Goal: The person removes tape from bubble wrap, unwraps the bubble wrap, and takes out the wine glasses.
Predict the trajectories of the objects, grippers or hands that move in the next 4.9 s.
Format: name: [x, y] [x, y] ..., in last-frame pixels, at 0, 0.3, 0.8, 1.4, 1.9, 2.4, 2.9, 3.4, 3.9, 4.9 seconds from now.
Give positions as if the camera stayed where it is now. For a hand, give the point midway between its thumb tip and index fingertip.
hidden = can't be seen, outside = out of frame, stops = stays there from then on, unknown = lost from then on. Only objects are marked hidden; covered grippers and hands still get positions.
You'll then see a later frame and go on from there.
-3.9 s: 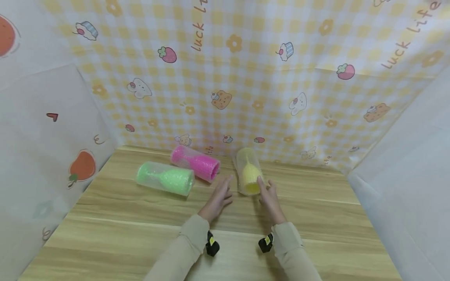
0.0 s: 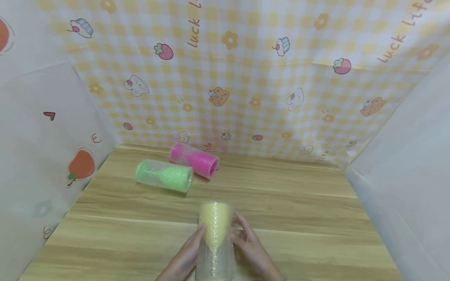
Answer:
yellow plastic wine glass: [215, 237] [215, 239] [210, 241] [221, 242] [226, 243] [230, 244] [232, 244] [229, 244] [229, 243] [223, 243]
clear bubble wrap sheet: [214, 244] [214, 244] [210, 246] [220, 246] [226, 247] [230, 248] [232, 247] [229, 248] [228, 249] [222, 248]
left hand: [201, 226] [199, 218] [200, 220] [213, 219] [223, 220] [228, 221] [232, 221] [227, 220] [226, 220] [215, 220]
right hand: [230, 223] [227, 230] [215, 236] [227, 233] [233, 231] [230, 238] [236, 238] [233, 236] [240, 237] [243, 233]

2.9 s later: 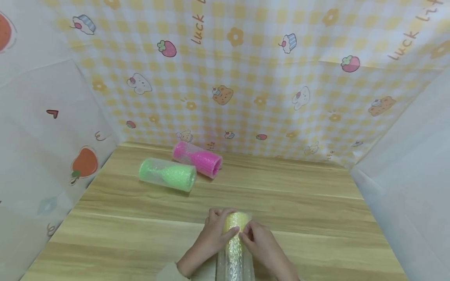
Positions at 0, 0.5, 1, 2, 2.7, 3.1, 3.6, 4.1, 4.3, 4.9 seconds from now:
yellow plastic wine glass: [236, 245] [233, 245] [232, 245] [226, 244] [226, 244] [223, 244] [223, 244] [223, 242] [224, 239] [232, 235]
clear bubble wrap sheet: [236, 249] [232, 250] [231, 250] [225, 249] [225, 249] [223, 249] [222, 248] [229, 247] [237, 246] [251, 243]
left hand: [236, 222] [231, 221] [229, 220] [218, 220] [223, 223] [228, 225] [223, 223] [223, 218] [224, 215] [228, 211]
right hand: [239, 240] [236, 237] [243, 238] [247, 235] [235, 215] [228, 215] [235, 215] [253, 215] [264, 215] [281, 221]

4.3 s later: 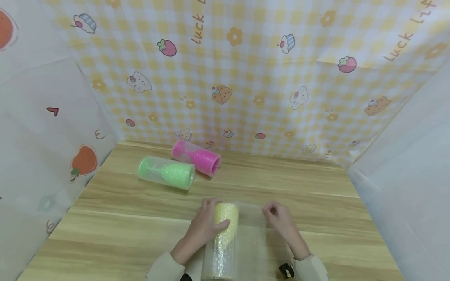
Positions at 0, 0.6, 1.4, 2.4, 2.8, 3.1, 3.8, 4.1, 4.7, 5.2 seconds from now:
yellow plastic wine glass: [223, 237] [230, 232] [233, 231] [234, 232] [233, 222] [228, 217] [212, 230] [210, 229] [225, 235] [225, 235]
clear bubble wrap sheet: [236, 243] [249, 240] [248, 237] [249, 237] [250, 238] [247, 237] [234, 236] [230, 235] stops
left hand: [223, 212] [227, 208] [228, 209] [227, 209] [245, 224] [233, 226] [191, 225] [191, 214] [200, 211] [196, 220]
right hand: [262, 213] [278, 219] [247, 213] [241, 211] [244, 213] [246, 221] [245, 224] [244, 225] [245, 226] [244, 229]

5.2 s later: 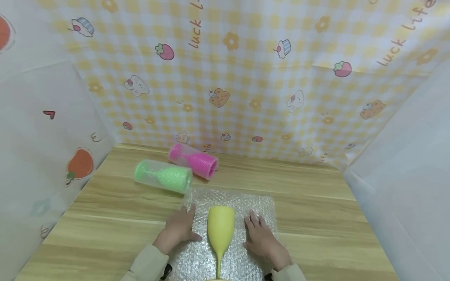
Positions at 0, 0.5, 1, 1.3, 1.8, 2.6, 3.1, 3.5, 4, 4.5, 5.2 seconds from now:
yellow plastic wine glass: [221, 239] [221, 239] [228, 243] [226, 243] [257, 198] [253, 170] [253, 169] [253, 167] [253, 159] stops
left hand: [193, 223] [190, 229] [191, 229] [190, 229] [191, 233] [190, 231] [190, 235] [189, 231] [190, 230] [190, 234] [194, 227]
right hand: [241, 232] [244, 237] [226, 274] [223, 277] [244, 218] [245, 182] [237, 196] [232, 203] [234, 195] [230, 197] [258, 209]

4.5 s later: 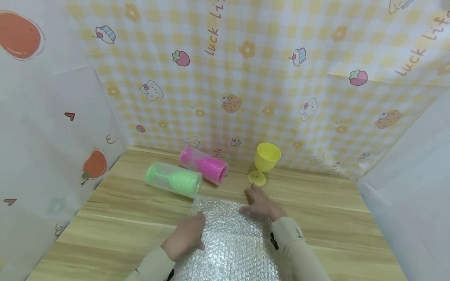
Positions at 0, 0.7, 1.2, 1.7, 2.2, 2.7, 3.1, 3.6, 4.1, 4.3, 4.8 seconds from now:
clear bubble wrap sheet: [232, 243] [234, 243] [235, 248] [247, 247] [250, 240] [277, 241] [299, 241] [310, 235] [316, 219] [318, 215] [318, 215]
left hand: [199, 238] [204, 231] [202, 231] [191, 259] outside unknown
right hand: [240, 202] [268, 216] [276, 223] [297, 242] [298, 263] unknown

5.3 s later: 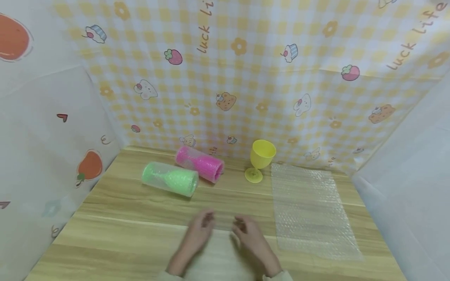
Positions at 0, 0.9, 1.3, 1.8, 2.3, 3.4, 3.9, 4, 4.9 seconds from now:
bubble-wrapped green wine glass: [170, 180] [170, 180] [180, 191] [211, 213] [215, 224] [221, 244] [224, 247] stops
left hand: [211, 218] [139, 178] [149, 194] [182, 226] [179, 238] [206, 233] [210, 229] [209, 227] [222, 225]
right hand: [231, 223] [188, 189] [202, 195] [234, 207] [237, 216] [230, 223] [234, 227] [232, 230] [234, 231]

